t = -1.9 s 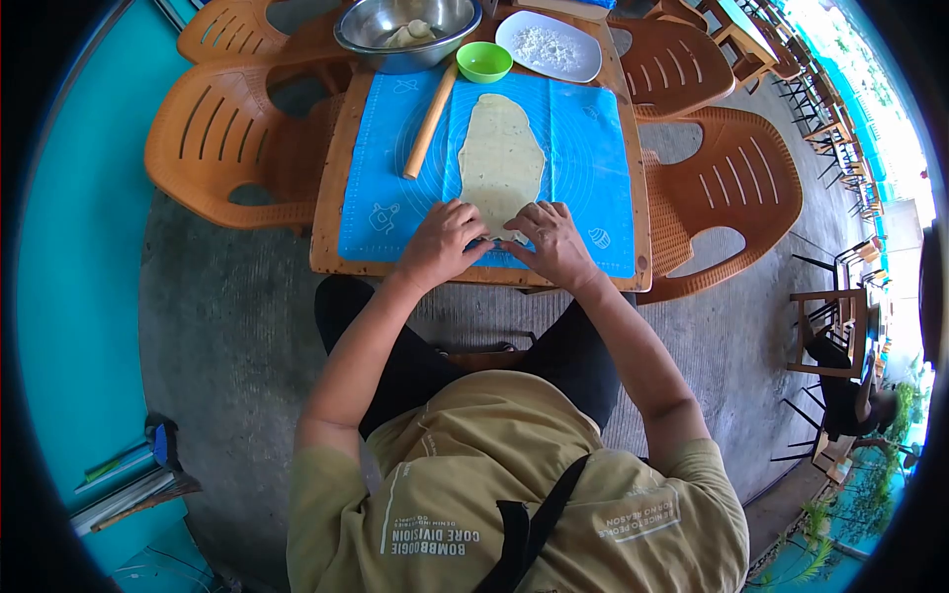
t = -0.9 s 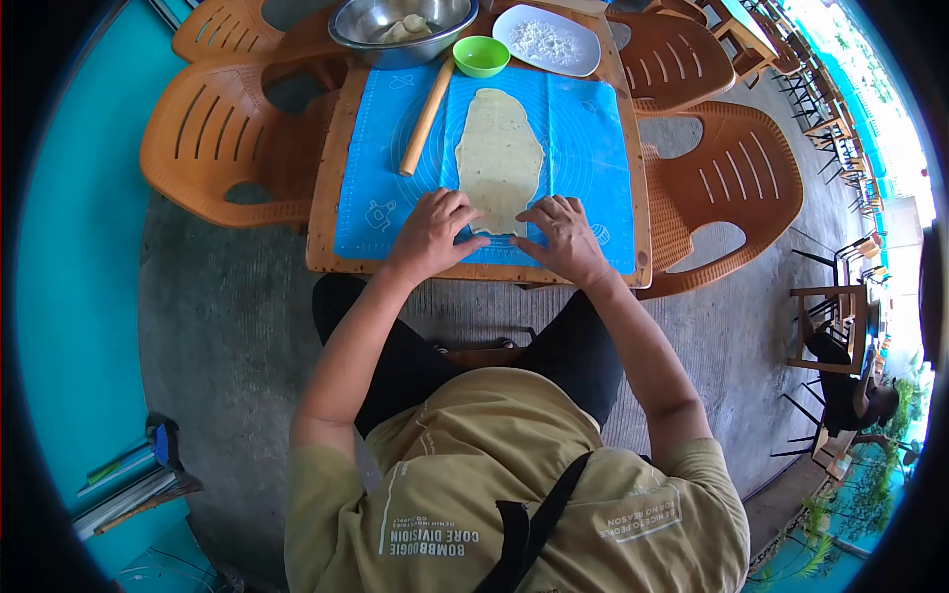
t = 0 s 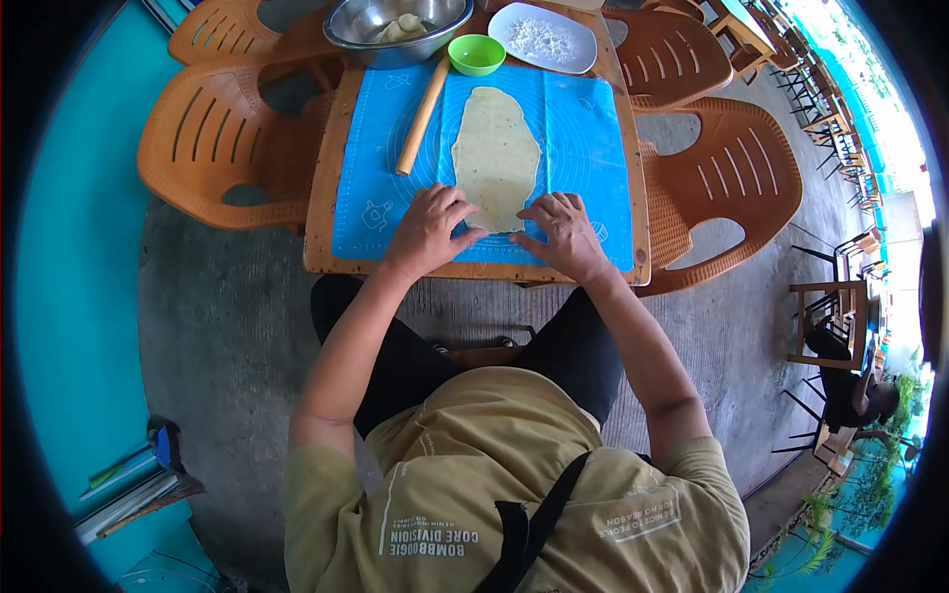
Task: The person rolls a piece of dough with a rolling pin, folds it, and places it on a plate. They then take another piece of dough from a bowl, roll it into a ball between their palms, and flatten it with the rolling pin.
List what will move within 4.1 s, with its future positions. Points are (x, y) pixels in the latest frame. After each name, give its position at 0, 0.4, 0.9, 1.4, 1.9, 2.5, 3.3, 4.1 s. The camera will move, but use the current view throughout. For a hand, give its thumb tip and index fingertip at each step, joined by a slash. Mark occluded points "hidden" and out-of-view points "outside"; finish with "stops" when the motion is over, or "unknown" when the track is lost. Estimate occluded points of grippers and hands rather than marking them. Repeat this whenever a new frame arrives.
left hand: (480, 225)/(471, 206) (491, 232)/(482, 212) (488, 221)/(480, 199) (480, 222)/(473, 200) (476, 217)/(466, 194) (472, 220)/(464, 199) (483, 215)/(472, 195) (482, 252)/(476, 234)
right hand: (519, 229)/(525, 211) (506, 231)/(511, 214) (507, 223)/(515, 209) (501, 227)/(511, 210) (500, 215)/(510, 197) (520, 222)/(530, 200) (511, 213)/(521, 193) (504, 215)/(516, 194)

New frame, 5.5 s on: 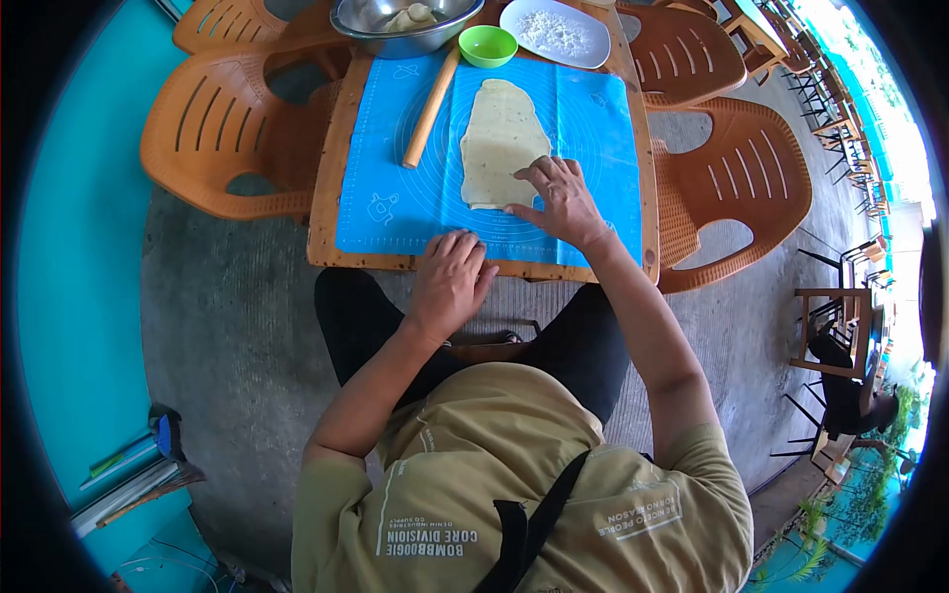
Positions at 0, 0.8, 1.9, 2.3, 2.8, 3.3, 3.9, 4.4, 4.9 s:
right hand: (510, 208)/(519, 173) (532, 211)/(540, 176) (472, 200)/(481, 166) (474, 198)/(481, 166) (500, 199)/(508, 163) (514, 197)/(525, 159) (532, 202)/(538, 169) (525, 199)/(534, 172) (493, 203)/(498, 172)

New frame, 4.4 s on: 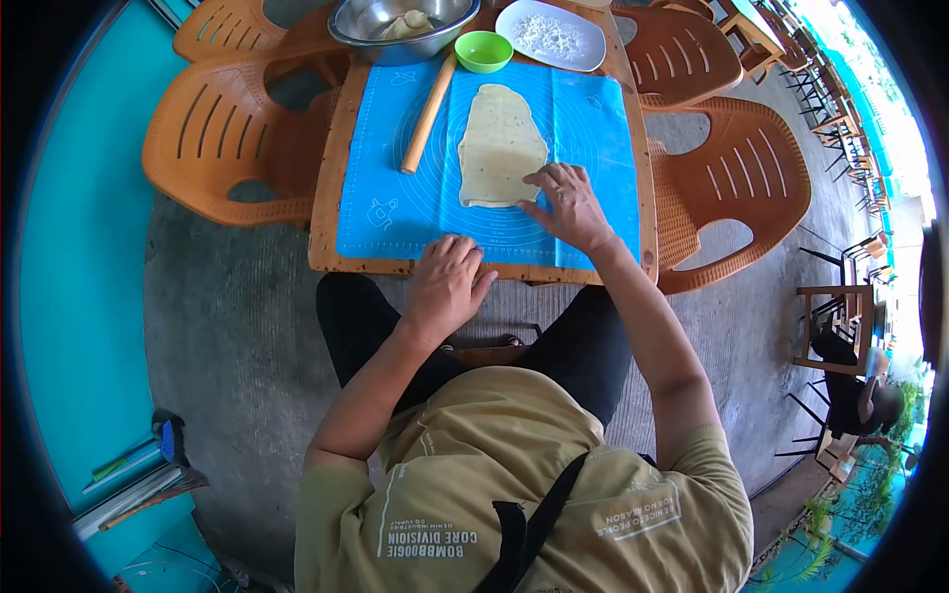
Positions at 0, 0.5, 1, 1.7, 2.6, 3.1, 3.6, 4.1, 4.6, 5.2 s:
left hand: (491, 270)/(479, 249) (491, 271)/(479, 251) (492, 270)/(481, 250) (490, 271)/(478, 250) (493, 269)/(478, 252) (496, 269)/(478, 254) (493, 269)/(478, 252) (494, 267)/(477, 252) (504, 235)/(502, 201) (502, 226)/(500, 191)
right hand: (522, 202)/(531, 175) (491, 207)/(495, 176) (475, 200)/(481, 168) (464, 200)/(469, 165) (465, 187)/(471, 159) (502, 202)/(512, 165) (519, 198)/(529, 168) (527, 192)/(534, 169) (521, 200)/(529, 179) (514, 222)/(518, 187)

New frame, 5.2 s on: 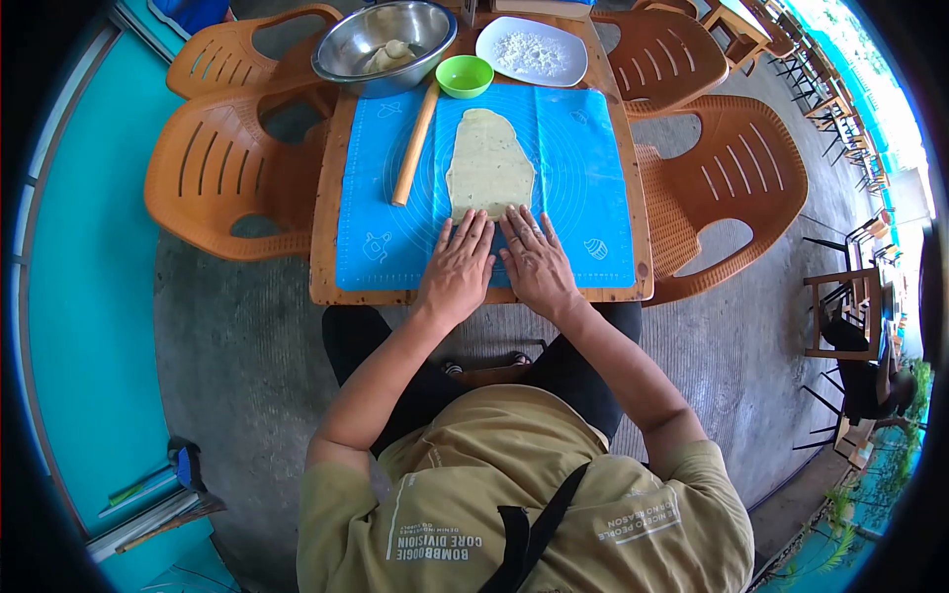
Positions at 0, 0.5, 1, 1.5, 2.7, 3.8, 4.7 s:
left hand: (493, 252)/(488, 217) (486, 244)/(486, 210) (486, 234)/(486, 198) (519, 252)/(519, 212) (501, 262)/(485, 215) (489, 260)/(468, 215) (497, 255)/(481, 212)
right hand: (504, 247)/(506, 212) (499, 253)/(503, 217) (505, 264)/(505, 231) (512, 267)/(513, 242) (508, 274)/(512, 238) unknown

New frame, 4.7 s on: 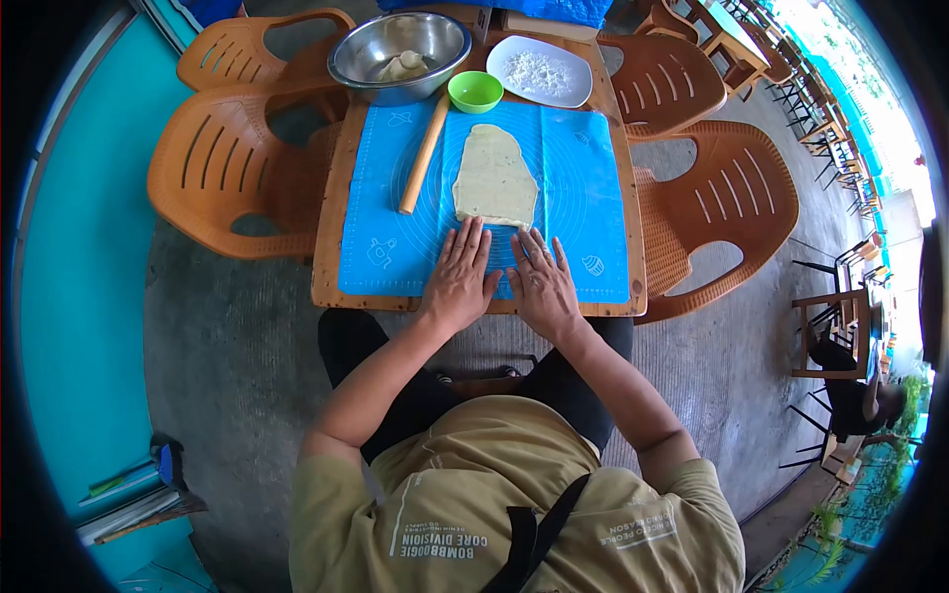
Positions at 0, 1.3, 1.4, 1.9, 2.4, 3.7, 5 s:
left hand: (499, 267)/(486, 225) (499, 258)/(485, 217) (500, 259)/(488, 220) (496, 257)/(488, 216) (491, 255)/(484, 214) (497, 287)/(484, 245) (498, 288)/(485, 244)
right hand: (511, 268)/(518, 234) (511, 262)/(523, 229) (511, 263)/(522, 230) (504, 260)/(506, 226) (506, 251)/(507, 218) (462, 236)/(472, 201) unknown

